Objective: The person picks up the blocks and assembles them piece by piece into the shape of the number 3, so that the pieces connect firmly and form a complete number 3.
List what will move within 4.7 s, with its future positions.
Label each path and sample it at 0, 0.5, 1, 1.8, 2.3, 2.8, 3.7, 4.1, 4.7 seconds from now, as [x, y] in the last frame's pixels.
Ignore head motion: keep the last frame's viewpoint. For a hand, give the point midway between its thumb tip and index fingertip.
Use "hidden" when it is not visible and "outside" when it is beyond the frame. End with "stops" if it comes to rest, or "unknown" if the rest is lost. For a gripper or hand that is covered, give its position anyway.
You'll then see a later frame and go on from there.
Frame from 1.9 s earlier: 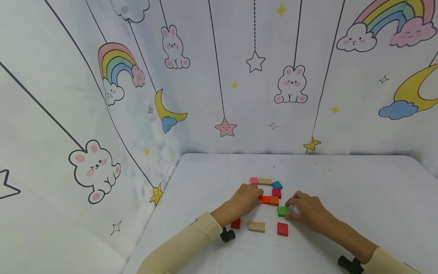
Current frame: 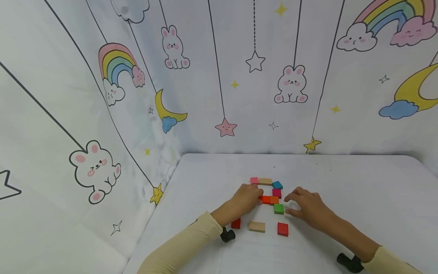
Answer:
red square block: [283, 229] [283, 229] [283, 229] [284, 228] [283, 225] [282, 224] [281, 220] stops
right hand: [287, 211] [287, 224] [287, 232] [286, 233] [286, 230] stops

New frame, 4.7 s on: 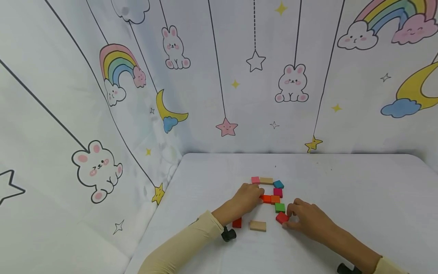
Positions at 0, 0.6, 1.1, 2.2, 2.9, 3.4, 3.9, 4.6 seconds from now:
plain wooden rectangular block: [258, 226] [258, 226] [258, 226] [258, 226] [261, 224] [265, 222] stops
right hand: [288, 226] [287, 222] [274, 221] [265, 231] [269, 230] [273, 228] stops

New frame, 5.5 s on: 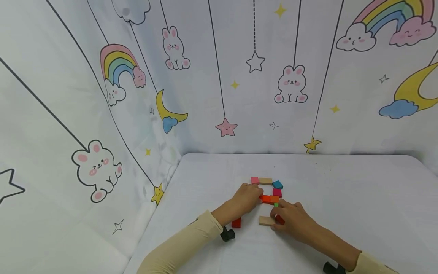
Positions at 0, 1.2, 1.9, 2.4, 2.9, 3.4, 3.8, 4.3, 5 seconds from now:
red square block: [236, 223] [236, 223] [236, 223] [236, 223] [237, 221] [239, 221] [244, 221] [250, 221] [252, 220]
right hand: [274, 227] [278, 215] [265, 215] [246, 225] [241, 227] [244, 226] [250, 225] [255, 225] [257, 226]

